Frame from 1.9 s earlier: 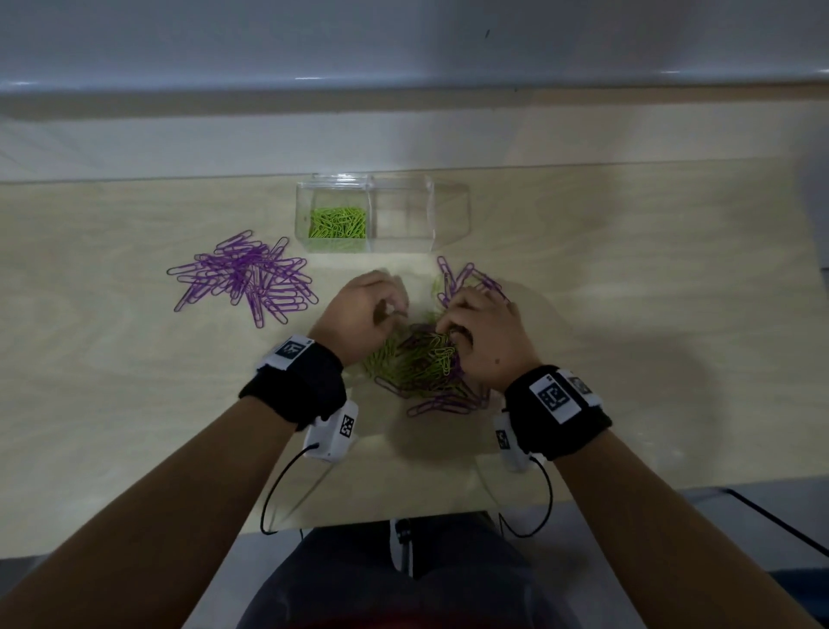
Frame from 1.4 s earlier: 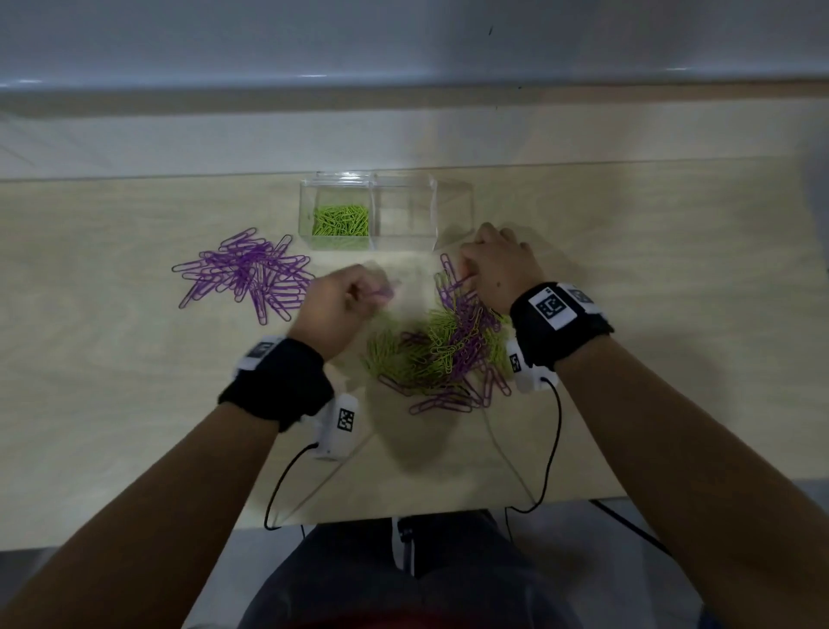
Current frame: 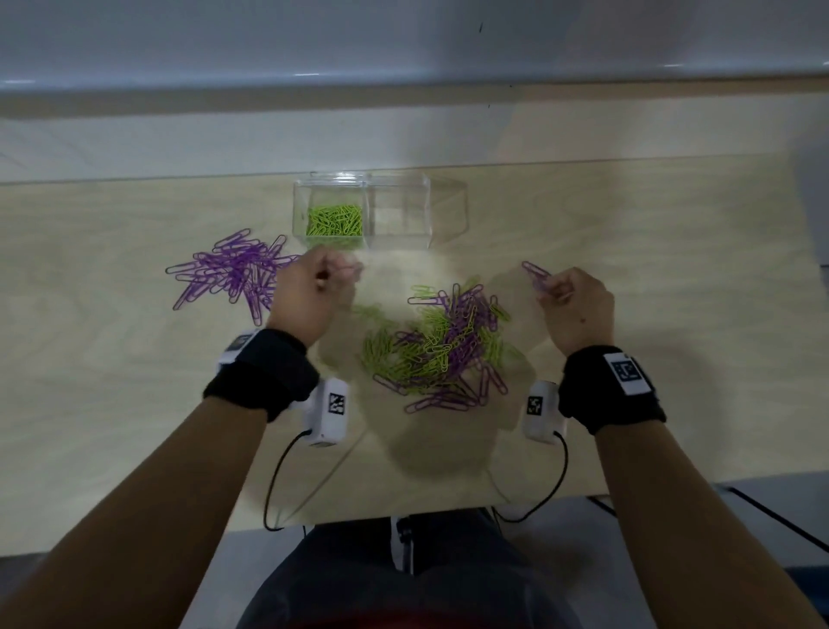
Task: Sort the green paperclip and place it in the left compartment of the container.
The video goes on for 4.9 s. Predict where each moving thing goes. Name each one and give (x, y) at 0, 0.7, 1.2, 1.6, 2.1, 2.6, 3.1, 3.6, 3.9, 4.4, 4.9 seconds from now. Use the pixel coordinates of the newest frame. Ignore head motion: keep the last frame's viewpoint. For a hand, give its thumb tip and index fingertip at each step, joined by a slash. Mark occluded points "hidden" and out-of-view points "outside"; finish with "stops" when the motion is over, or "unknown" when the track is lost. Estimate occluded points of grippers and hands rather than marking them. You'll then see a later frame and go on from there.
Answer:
purple paperclip: hidden (426, 306) (347, 298) hidden hidden hidden hidden hidden hidden hidden hidden
bunch of green paperclips: hidden hidden hidden hidden hidden hidden hidden (355, 343) (351, 334) (301, 226) (331, 227)
bunch of green paperclips: hidden hidden hidden hidden hidden hidden hidden (396, 322) (392, 321) (325, 188) hidden
left hand: (355, 267)/(349, 270) (412, 313)/(407, 312) (327, 305)/(329, 304) (277, 290)/(286, 277) (435, 327)/(439, 286) (417, 359)/(421, 328) (338, 352)/(332, 282) (359, 360)/(356, 334) (344, 343)/(343, 333) (315, 239)/(309, 238) (338, 234)/(338, 212)
right hand: (542, 292)/(544, 289) (454, 286)/(461, 297) (535, 300)/(537, 299) (444, 314)/(457, 314) (555, 307)/(554, 309) (441, 373)/(450, 333) (446, 322)/(438, 287) (393, 335)/(389, 315) (400, 324)/(396, 322) (329, 198)/(327, 186) (413, 325)/(404, 325)

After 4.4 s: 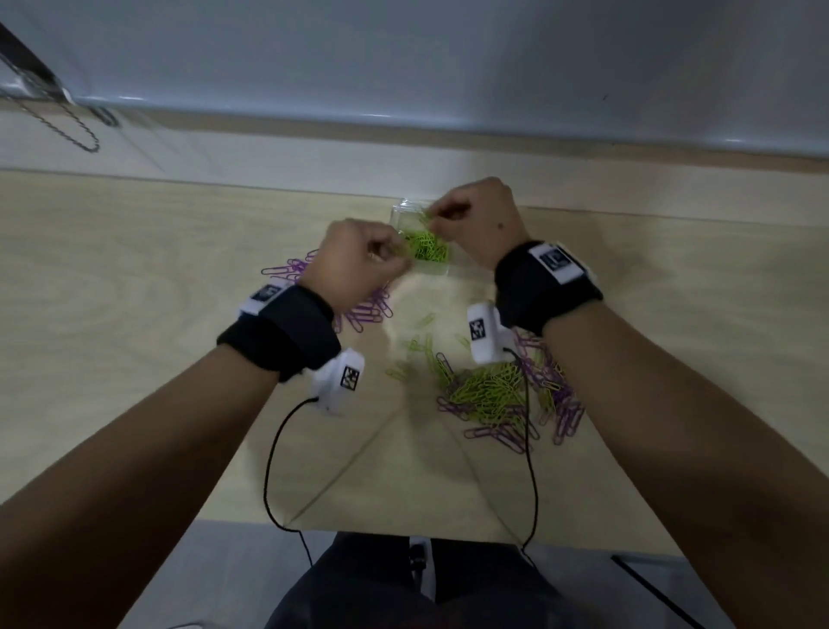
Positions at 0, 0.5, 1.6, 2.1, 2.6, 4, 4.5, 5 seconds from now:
bunch of green paperclips: (403, 249) (423, 251) hidden hidden hidden hidden hidden hidden
purple paperclip: hidden hidden (477, 341) (464, 285) stops
purple paperclip: (444, 366) (444, 366) (448, 373) (453, 369) (432, 320) hidden hidden hidden
bunch of green paperclips: hidden hidden hidden hidden hidden (424, 327) (434, 222) hidden
left hand: (413, 262)/(408, 261) (430, 259)/(431, 238) (432, 369)/(435, 363) (448, 372)/(443, 358) (425, 329)/(422, 327) (422, 340)/(419, 336) (432, 222)/(430, 221) (441, 413)/(456, 387)
right hand: (428, 226)/(428, 215) (484, 352)/(475, 352) (482, 359)/(487, 345) (473, 329)/(470, 317) (486, 337)/(475, 334) (462, 294)/(465, 284) (470, 244)/(455, 233) (462, 427)/(477, 408)

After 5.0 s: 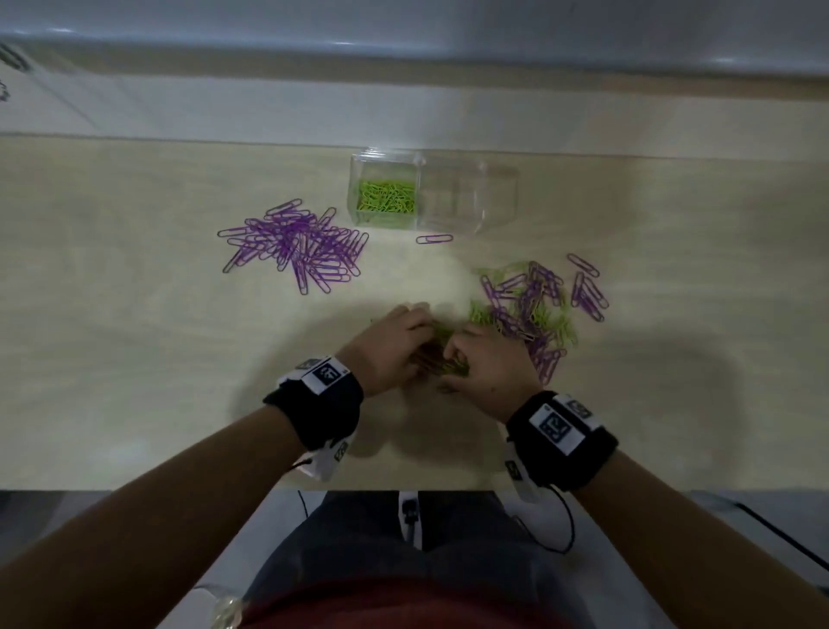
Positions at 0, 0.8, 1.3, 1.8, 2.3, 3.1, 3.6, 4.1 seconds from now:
purple paperclip: hidden (400, 264) (419, 329) (411, 325) (430, 241) hidden hidden hidden
purple paperclip: hidden (453, 392) (453, 392) (453, 392) (453, 392) (452, 394) (445, 325) (438, 253)
left hand: (415, 370)/(429, 343) (391, 270)/(402, 255) (367, 278)/(388, 241) (399, 289)/(413, 278) (382, 299)/(403, 261) (411, 374)/(409, 361) (409, 372)/(410, 365) (413, 295)/(396, 283)
right hand: (436, 382)/(450, 363) (455, 374)/(463, 371) (444, 253)/(445, 255) (426, 326)/(420, 318) (448, 275)/(433, 269) (457, 402)/(469, 400) (444, 371)/(452, 364) (500, 339)/(500, 335)

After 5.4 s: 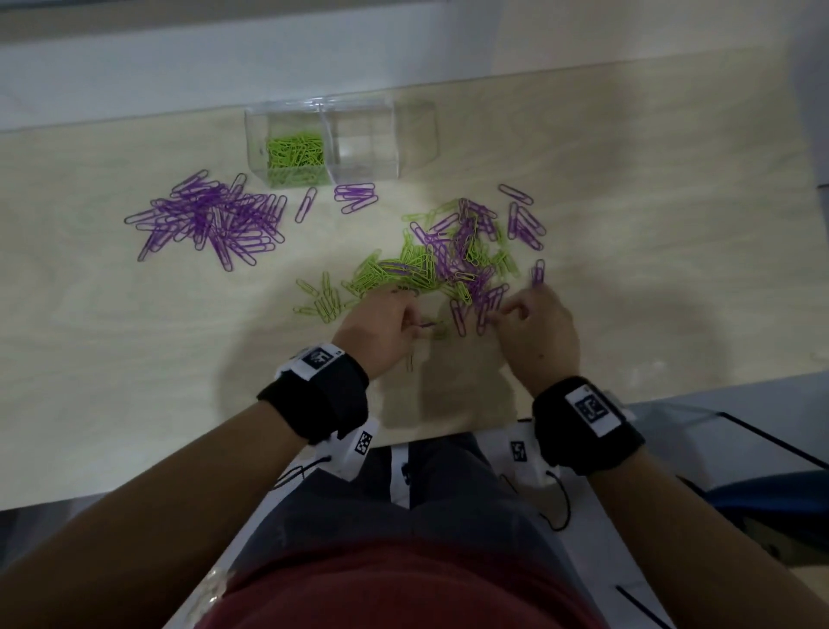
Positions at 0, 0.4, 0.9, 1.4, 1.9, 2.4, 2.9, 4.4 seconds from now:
bunch of green paperclips: hidden hidden hidden hidden hidden hidden (359, 289) (292, 212)
bunch of green paperclips: hidden hidden hidden hidden hidden hidden (420, 275) (272, 124)
left hand: (422, 330)/(414, 327) (360, 221)/(352, 212) (389, 259)/(383, 260) (391, 292)/(393, 274) (354, 282)/(360, 278) (407, 270)/(413, 252) (362, 293)/(366, 277) (295, 219)/(298, 216)
right hand: (498, 310)/(505, 316) (465, 330)/(473, 331) (527, 313)/(537, 307) (508, 309)/(507, 302) (394, 294)/(403, 290) (485, 289)/(496, 296) (419, 293)/(418, 263) (271, 137)/(266, 116)

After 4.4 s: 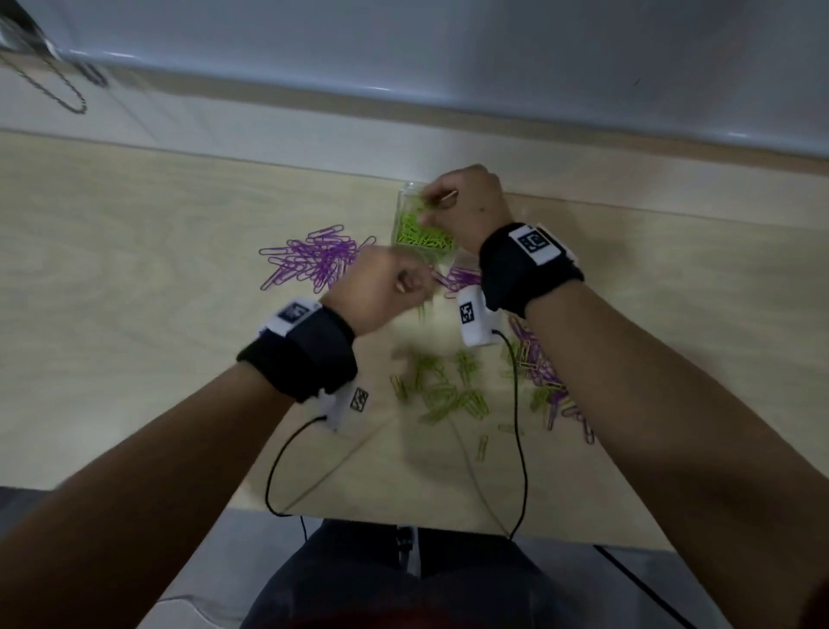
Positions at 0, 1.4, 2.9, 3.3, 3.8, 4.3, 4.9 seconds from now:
bunch of green paperclips: hidden (454, 379) (432, 372) (443, 377) (434, 342) (425, 304) (452, 237)
bunch of green paperclips: hidden hidden (466, 385) (455, 376) (447, 300) (439, 216) hidden
left hand: (425, 295)/(429, 294) (417, 420)/(421, 394) (415, 408)/(421, 341) (438, 381)/(444, 375) (433, 364)/(438, 353) (433, 318)/(435, 318) (450, 247)/(452, 236)
right hand: (421, 218)/(421, 199) (472, 386)/(467, 381) (450, 411)/(469, 381) (471, 391)/(463, 377) (483, 366)/(483, 362) (443, 222)/(434, 213) (466, 399)/(460, 401)

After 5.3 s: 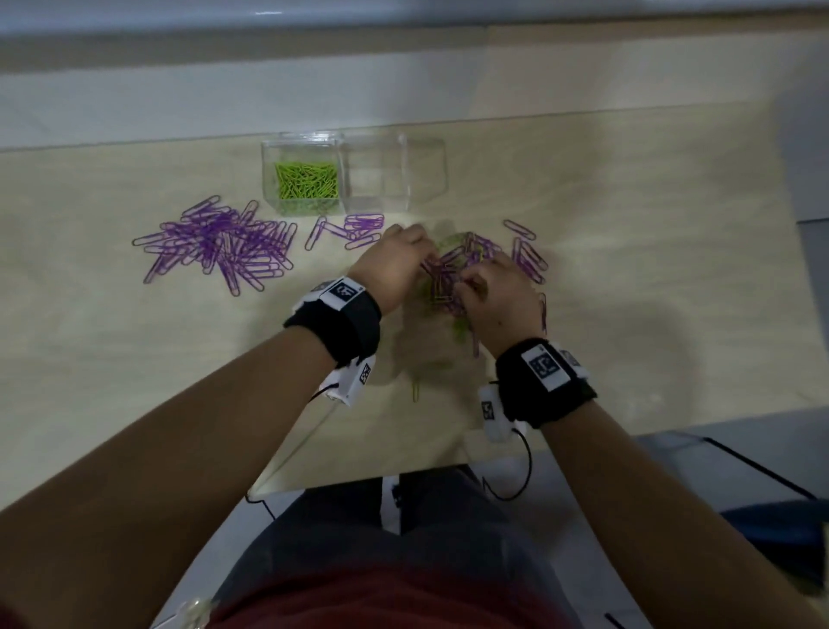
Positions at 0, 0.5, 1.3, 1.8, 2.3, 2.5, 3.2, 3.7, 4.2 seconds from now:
purple paperclip: hidden hidden (394, 254) (368, 256) stops
left hand: (414, 270)/(430, 261) (381, 255)/(370, 258) (386, 257)/(385, 254) (462, 328)/(466, 305) (428, 314)/(418, 305) (437, 327)/(425, 312) (409, 306)/(389, 302) (409, 303)/(400, 302) (362, 252)/(361, 242)
right hand: (461, 282)/(466, 287) (488, 278)/(494, 281) (490, 315)/(492, 316) (502, 332)/(504, 324) (525, 329)/(535, 325) (480, 324)/(493, 327) (452, 311)/(465, 300) (470, 320)/(470, 312) (490, 325)/(492, 319)

